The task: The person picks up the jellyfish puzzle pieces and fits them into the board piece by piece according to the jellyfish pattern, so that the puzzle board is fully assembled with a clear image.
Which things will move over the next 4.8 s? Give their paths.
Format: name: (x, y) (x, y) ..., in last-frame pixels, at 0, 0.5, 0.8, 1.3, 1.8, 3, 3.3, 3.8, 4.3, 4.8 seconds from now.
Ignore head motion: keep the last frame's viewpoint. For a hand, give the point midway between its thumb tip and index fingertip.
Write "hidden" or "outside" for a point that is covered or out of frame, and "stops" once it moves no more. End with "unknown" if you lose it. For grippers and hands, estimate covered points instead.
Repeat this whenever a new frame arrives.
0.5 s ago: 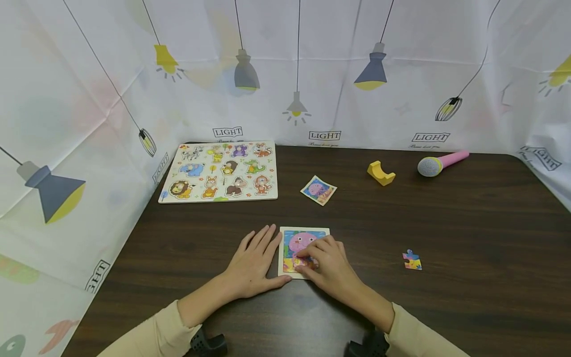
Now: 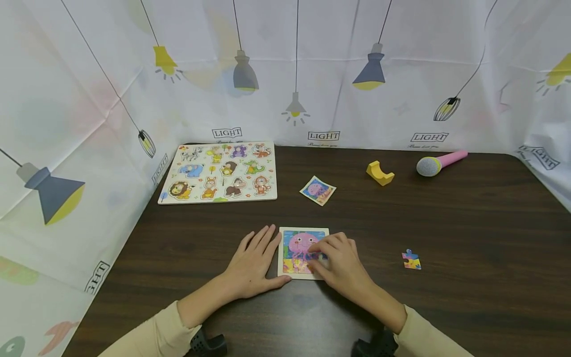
colorful jellyfish puzzle piece: (411, 260) (411, 260) (411, 260) (412, 260) (412, 260) (409, 260) (404, 261) (387, 263) (360, 266) (337, 264)
right hand: (317, 257) (343, 250) (356, 248) (385, 248) (408, 250) (411, 258) (407, 259) (390, 261) (364, 263) (341, 262)

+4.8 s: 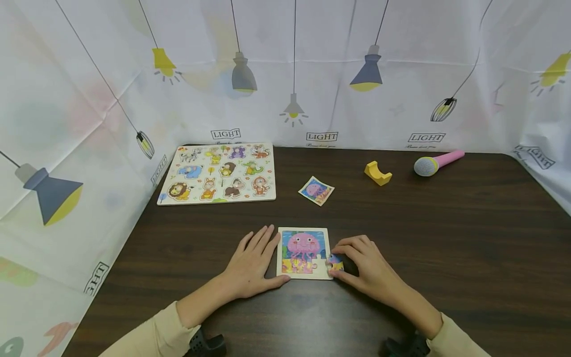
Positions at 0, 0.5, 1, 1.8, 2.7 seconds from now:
colorful jellyfish puzzle piece: (335, 264) (323, 264) stops
right hand: (340, 261) (327, 262) (324, 262) (323, 256) (320, 255)

